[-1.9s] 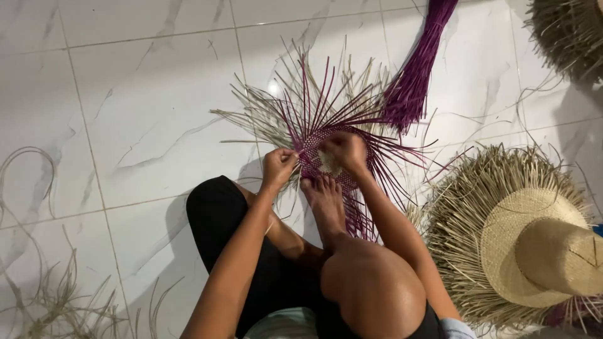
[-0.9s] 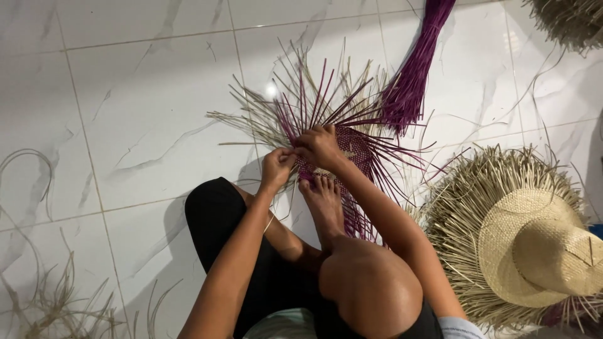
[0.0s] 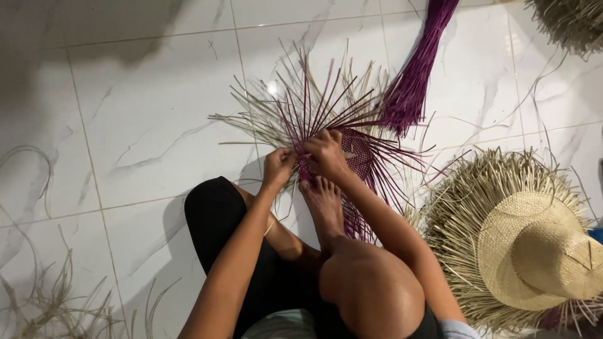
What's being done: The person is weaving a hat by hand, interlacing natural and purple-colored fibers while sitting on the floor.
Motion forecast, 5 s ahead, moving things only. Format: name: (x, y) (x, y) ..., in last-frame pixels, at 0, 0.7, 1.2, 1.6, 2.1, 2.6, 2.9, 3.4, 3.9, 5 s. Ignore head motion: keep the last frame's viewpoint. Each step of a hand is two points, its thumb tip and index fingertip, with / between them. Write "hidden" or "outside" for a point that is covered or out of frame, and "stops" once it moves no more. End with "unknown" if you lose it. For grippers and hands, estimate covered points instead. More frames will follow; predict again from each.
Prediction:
left hand: (297, 157)/(296, 153) (300, 156)/(298, 156) (302, 158)/(300, 155) (303, 157)/(301, 156) (306, 157)/(302, 154) (305, 157)/(303, 159) (307, 164)/(299, 164) (298, 162)/(296, 160) stops
right hand: (301, 157)/(306, 154) (303, 162)/(309, 163) (301, 143)/(306, 141) (307, 155)/(314, 157) (305, 156)/(305, 152) (271, 185)/(268, 186) (269, 185)/(269, 191) (278, 168)/(277, 174) (296, 153)/(300, 148) (300, 146)/(301, 147)

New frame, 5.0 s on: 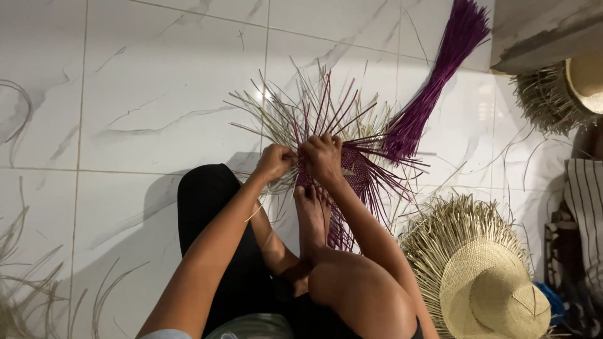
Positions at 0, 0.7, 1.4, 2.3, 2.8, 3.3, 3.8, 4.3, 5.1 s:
right hand: (302, 151)/(303, 152) (304, 157)/(306, 156) (307, 159)/(309, 158) (298, 154)/(304, 155) (301, 161)/(306, 161) (338, 159)/(341, 160) (303, 147)/(308, 147) (299, 157)/(305, 152) (305, 156)/(311, 157)

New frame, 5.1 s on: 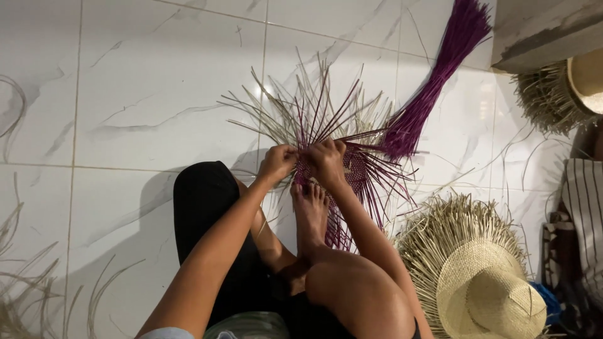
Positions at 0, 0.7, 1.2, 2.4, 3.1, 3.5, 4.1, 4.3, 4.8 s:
left hand: (297, 158)/(297, 154) (300, 157)/(298, 153) (302, 159)/(300, 154) (295, 166)/(289, 164) (299, 171)/(296, 171) (294, 169)/(291, 164) (293, 163)/(292, 160) stops
right hand: (302, 155)/(308, 156) (300, 157)/(307, 157) (305, 146)/(309, 149) (294, 161)/(295, 159) (255, 194)/(259, 200) (299, 157)/(295, 154) (290, 152)/(294, 149) (292, 151)/(297, 150) (295, 160)/(295, 156)

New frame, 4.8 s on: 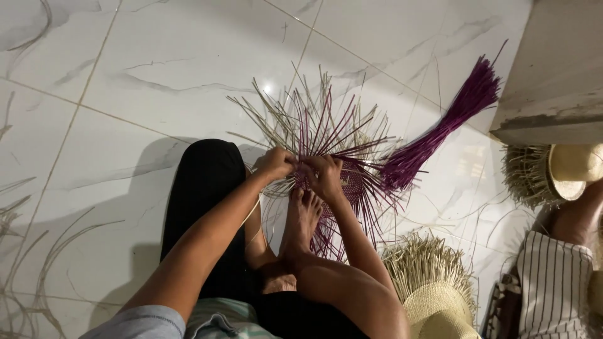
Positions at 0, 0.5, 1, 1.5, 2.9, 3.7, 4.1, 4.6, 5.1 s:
right hand: (302, 166)/(303, 162) (302, 166)/(304, 164) (299, 175)/(300, 174) (306, 167)/(308, 167) (304, 170)/(307, 169) (309, 156)/(313, 155) (301, 162)/(311, 162) (308, 159)/(310, 162) (305, 170)/(305, 173)

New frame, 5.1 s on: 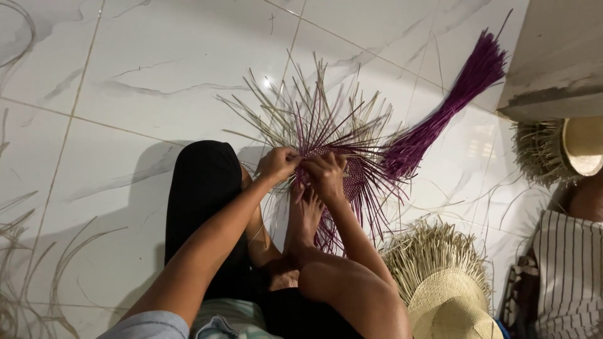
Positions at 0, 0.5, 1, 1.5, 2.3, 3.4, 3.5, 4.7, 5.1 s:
partly woven purple and natural fiber hat: (327, 176) (328, 176) (327, 178) (329, 178) (334, 187) stops
right hand: (303, 165)/(304, 167) (306, 159)/(311, 159) (307, 151)/(310, 149) (308, 175)/(311, 180) (286, 173)/(284, 176) (308, 159)/(312, 160) (304, 168)/(309, 166) (306, 187)/(308, 187) (301, 172)/(306, 170)

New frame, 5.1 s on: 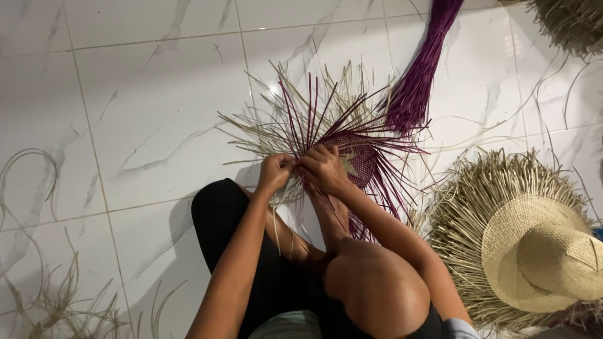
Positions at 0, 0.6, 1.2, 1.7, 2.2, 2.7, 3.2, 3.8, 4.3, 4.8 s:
right hand: (297, 169)/(300, 165) (296, 160)/(304, 162) (304, 156)/(307, 156) (308, 159)/(314, 162) (302, 158)/(306, 158) (338, 138)/(345, 127) (313, 129)/(309, 123) (301, 161)/(302, 161) (298, 157)/(303, 154) (300, 160)/(303, 160)

